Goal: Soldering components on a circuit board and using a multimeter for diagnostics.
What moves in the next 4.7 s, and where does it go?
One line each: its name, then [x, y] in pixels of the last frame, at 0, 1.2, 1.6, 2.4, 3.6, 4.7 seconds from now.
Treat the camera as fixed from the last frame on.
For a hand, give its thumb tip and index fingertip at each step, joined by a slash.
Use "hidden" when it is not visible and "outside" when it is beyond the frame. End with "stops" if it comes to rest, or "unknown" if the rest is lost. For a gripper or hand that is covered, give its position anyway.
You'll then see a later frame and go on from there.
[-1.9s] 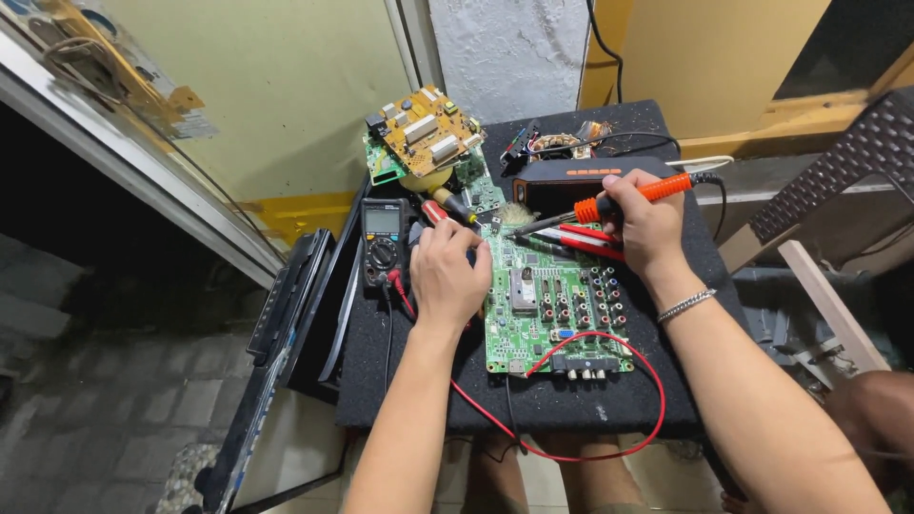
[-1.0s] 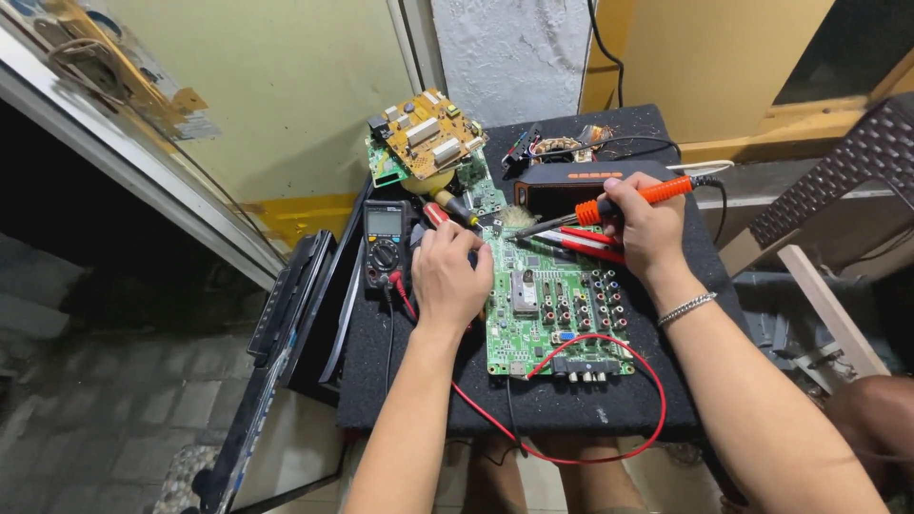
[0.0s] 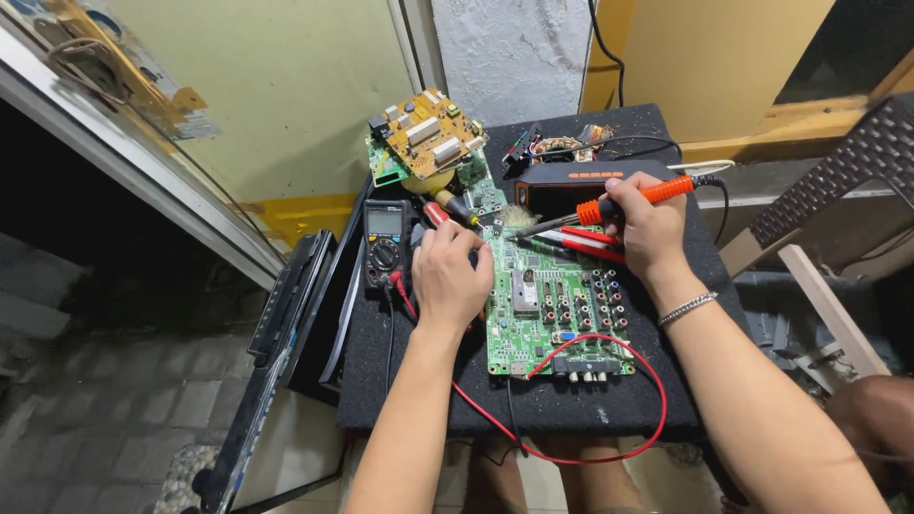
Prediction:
orange soldering iron: [604, 207] [605, 208] [605, 208] [619, 194] [610, 193] [618, 226]
right hand: [605, 181]/[605, 202] [607, 183]/[605, 202] [608, 184]/[605, 203] [628, 181]/[621, 186] [616, 197]/[609, 175] [632, 209]/[621, 216]

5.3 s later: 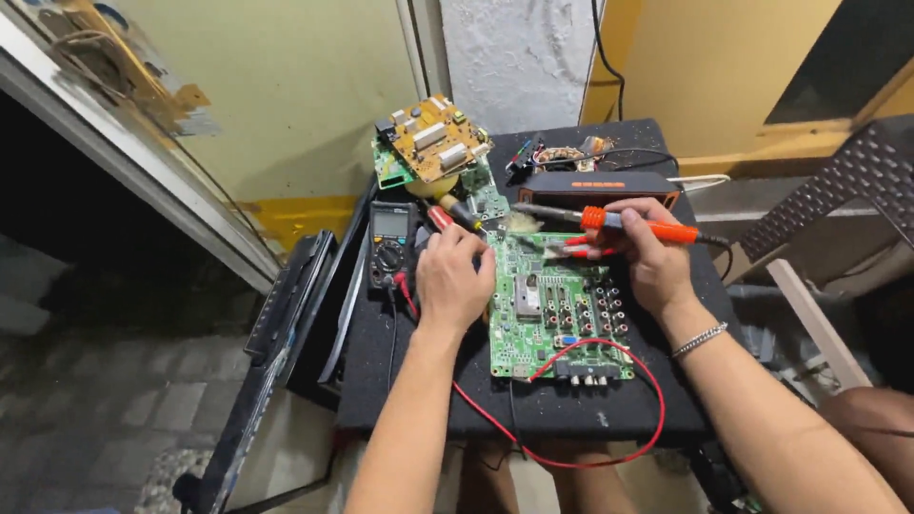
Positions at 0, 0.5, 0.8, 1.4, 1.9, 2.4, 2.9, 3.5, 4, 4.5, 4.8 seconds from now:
red-handled cutting pliers: [583, 248] [580, 226] stops
right hand: [623, 212]/[606, 207] [623, 219]/[611, 225] stops

